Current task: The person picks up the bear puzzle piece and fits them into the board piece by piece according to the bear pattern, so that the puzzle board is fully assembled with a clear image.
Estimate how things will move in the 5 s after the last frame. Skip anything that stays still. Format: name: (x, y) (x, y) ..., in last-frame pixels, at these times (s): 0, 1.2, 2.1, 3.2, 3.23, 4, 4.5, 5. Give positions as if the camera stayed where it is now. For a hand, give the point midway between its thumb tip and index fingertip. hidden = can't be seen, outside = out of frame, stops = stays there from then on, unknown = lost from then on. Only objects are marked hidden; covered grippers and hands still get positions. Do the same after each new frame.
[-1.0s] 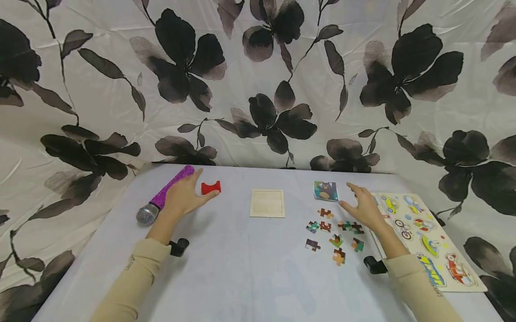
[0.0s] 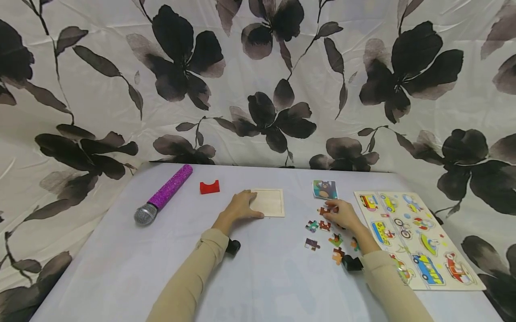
orange-brown bear body puzzle piece: (324, 211) (294, 195) (270, 199) stops
dark brown and teal puzzle piece: (356, 227) (356, 227) (356, 227) (356, 227) (356, 227) (356, 227) (356, 227) (349, 207)
right hand: (316, 207) (286, 194) (264, 196) (283, 194) (287, 194) (346, 221) (345, 226) (341, 202)

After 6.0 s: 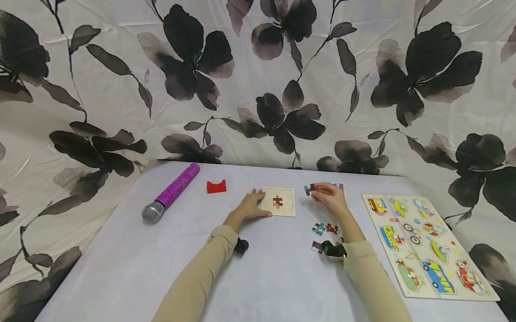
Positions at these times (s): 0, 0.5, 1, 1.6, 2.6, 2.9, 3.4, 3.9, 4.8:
dark brown and teal puzzle piece: (310, 189) (299, 191) (286, 199) stops
right hand: (305, 188) (291, 185) (279, 196) (277, 197) (277, 201) (277, 202) (280, 199) (314, 203) (327, 225)

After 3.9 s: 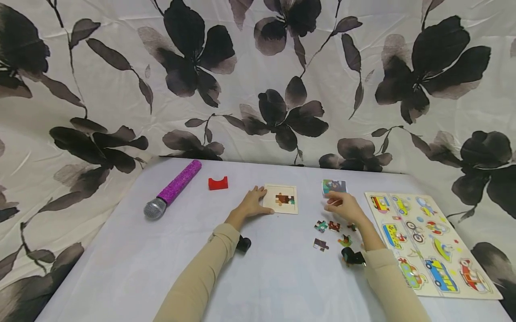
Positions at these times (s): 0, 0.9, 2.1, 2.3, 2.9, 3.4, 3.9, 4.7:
brown bear face puzzle piece: (334, 226) (335, 223) (309, 188) (294, 188) (280, 189) stops
right hand: (316, 201) (329, 223) (299, 190) (288, 186) (274, 185) (273, 187) (274, 189) (275, 191)

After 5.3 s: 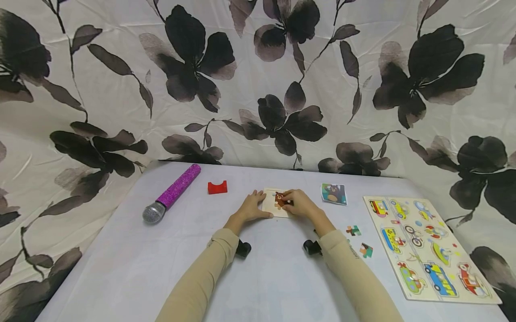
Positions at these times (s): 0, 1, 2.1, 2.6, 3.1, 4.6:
teal and green patterned puzzle piece: (320, 229) (320, 229) (321, 196) (311, 191) (296, 202) (290, 209)
right hand: (274, 201) (311, 206) (313, 195) (302, 190) (289, 200) (280, 207)

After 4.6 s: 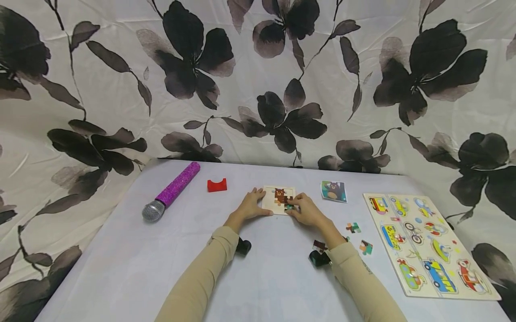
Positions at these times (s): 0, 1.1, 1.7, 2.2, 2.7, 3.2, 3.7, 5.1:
right hand: (280, 205) (280, 205) (280, 205) (280, 205) (285, 208) (287, 207) (285, 207) (343, 225)

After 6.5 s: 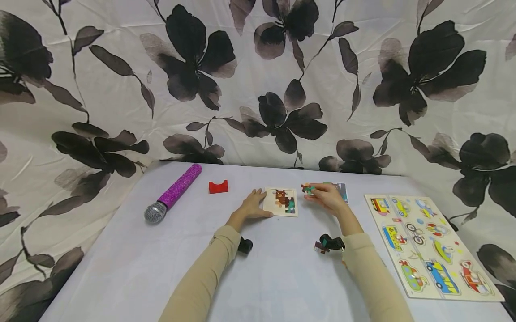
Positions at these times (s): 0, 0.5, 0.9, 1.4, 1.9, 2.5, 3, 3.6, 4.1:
green puzzle piece with brown tab: (308, 190) (289, 191) (278, 192) (274, 193) (271, 196) stops
right hand: (301, 188) (284, 190) (272, 188) (267, 187) (265, 190) (263, 198) (265, 196) (266, 201) (269, 204)

